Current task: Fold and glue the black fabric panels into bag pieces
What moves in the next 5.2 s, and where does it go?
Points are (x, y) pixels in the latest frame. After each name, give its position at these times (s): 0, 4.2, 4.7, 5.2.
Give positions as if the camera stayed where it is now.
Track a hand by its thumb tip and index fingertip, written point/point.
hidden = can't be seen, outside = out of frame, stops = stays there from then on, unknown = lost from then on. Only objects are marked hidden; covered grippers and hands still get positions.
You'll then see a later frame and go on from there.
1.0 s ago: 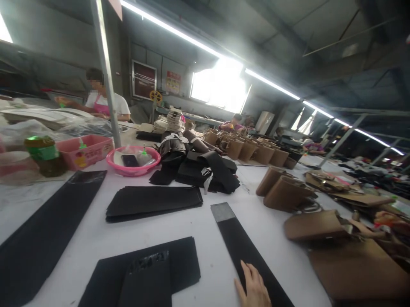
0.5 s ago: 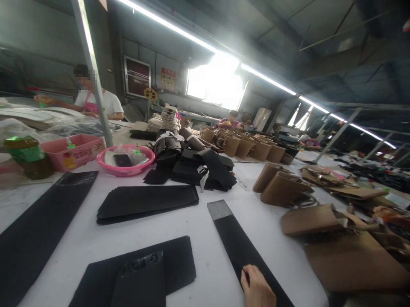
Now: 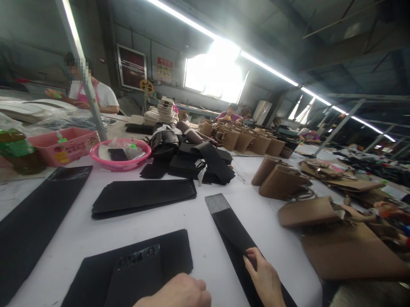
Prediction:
black fabric strip with grey end: (242, 252) outside outside outside
left hand: outside outside/(195, 293) outside outside

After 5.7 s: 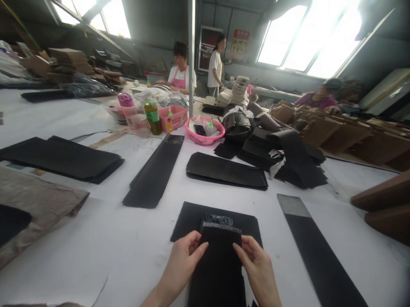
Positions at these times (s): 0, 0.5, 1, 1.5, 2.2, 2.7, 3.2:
black fabric strip with grey end: (219, 269) (217, 256) (216, 251) stops
left hand: (209, 242)/(202, 251) (206, 228)/(201, 243) (205, 225)/(199, 240) stops
right hand: (236, 243)/(235, 245) (234, 231)/(235, 241) (232, 229)/(235, 239) stops

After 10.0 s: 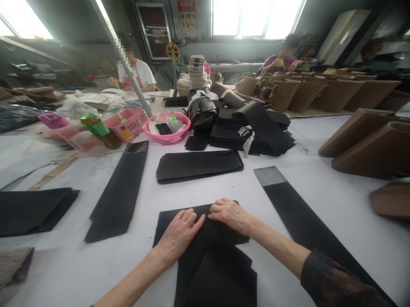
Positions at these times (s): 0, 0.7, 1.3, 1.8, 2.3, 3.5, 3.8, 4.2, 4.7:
black fabric strip with grey end: (215, 263) (215, 265) (212, 269) (212, 269) (209, 269) (208, 261) stops
black fabric strip with glued end: (184, 273) (184, 276) (181, 280) (180, 281) (178, 282) (180, 273) stops
left hand: (193, 225)/(204, 215) (194, 225)/(207, 216) (194, 226)/(206, 217) (195, 226)/(208, 217) (196, 226)/(208, 217) (181, 224)/(186, 223) stops
right hand: (211, 219)/(212, 220) (218, 219)/(215, 221) (214, 225)/(209, 222) (216, 224)/(216, 221) (215, 221)/(211, 219) (202, 222)/(192, 219) (204, 220)/(192, 219) stops

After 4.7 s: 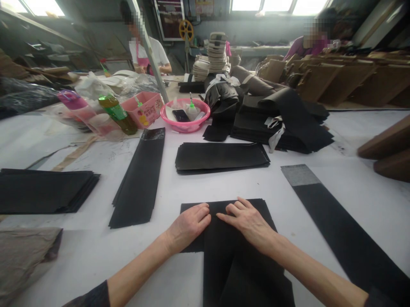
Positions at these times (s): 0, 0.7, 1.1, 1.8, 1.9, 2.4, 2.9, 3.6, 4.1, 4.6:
black fabric strip with grey end: (240, 264) (246, 277) (245, 275) (246, 274) (246, 274) (244, 274) outside outside outside outside
black fabric strip with glued end: (212, 271) (213, 282) (212, 280) (212, 276) (212, 275) (211, 280) hidden hidden hidden hidden
left hand: (207, 220)/(211, 219) (205, 221)/(211, 217) (211, 225)/(218, 217) (210, 226)/(216, 221) (210, 226)/(215, 222) (211, 224)/(215, 214) (238, 251)/(234, 261) (257, 282)/(246, 295) (270, 292)/(258, 306) (272, 299)/outside
right hand: (232, 217)/(218, 216) (232, 220)/(220, 217) (234, 221)/(225, 218) (248, 214)/(244, 210) (243, 215)/(241, 211) (237, 221)/(238, 222) (264, 249)/(249, 244) (278, 274)/(265, 274) (286, 281)/(277, 283) (318, 279)/(285, 257)

